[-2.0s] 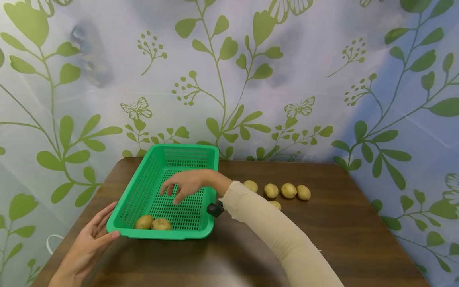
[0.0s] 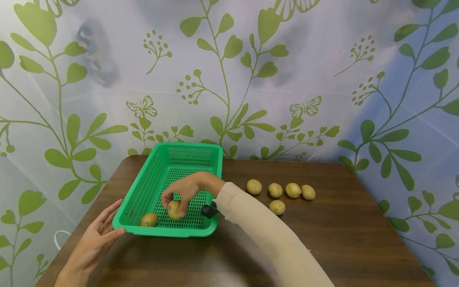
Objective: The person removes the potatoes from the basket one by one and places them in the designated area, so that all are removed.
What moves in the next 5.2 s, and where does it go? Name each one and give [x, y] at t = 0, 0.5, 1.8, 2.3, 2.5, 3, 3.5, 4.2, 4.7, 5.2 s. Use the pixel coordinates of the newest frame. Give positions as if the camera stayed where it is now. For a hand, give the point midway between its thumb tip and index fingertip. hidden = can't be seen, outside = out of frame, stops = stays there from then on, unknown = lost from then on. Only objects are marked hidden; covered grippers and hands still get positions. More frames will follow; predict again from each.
large yellow potato: [175, 210] [180, 206] [210, 192] [229, 189] [241, 189] [259, 194] [275, 202] [296, 212] stops
right hand: [177, 215] [182, 211] [212, 197] [231, 193] [242, 193] [260, 197] [276, 204] [297, 213] [297, 210] [296, 207]

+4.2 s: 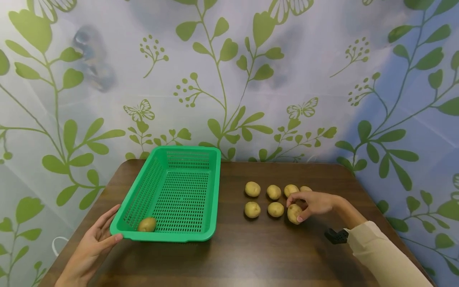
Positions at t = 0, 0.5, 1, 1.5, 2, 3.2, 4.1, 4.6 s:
right hand: [296, 214] [295, 212] [295, 209] [288, 203] [280, 198] [248, 190] [212, 189] [190, 194]

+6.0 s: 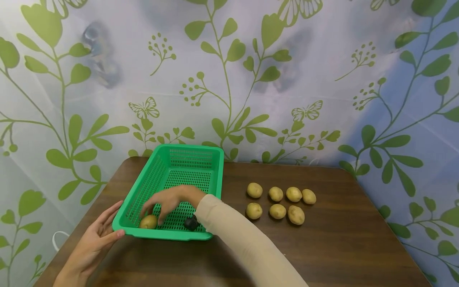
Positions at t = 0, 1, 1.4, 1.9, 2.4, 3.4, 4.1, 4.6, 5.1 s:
small yellow potato: [148, 222] [156, 219] [165, 211] [169, 208] [178, 204] [203, 193] [227, 188] [246, 189] [262, 190]
right hand: [151, 224] [157, 224] [166, 216] [171, 213] [179, 208] [204, 197] [229, 192] [248, 192] [264, 193]

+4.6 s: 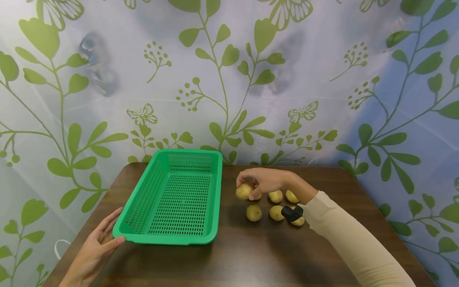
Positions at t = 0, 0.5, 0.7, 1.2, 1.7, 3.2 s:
small yellow potato: [244, 191] [260, 192] [267, 193] [281, 197] [293, 201] [315, 217]
right hand: [246, 194] [262, 195] [269, 196] [283, 199] [295, 203] [321, 219]

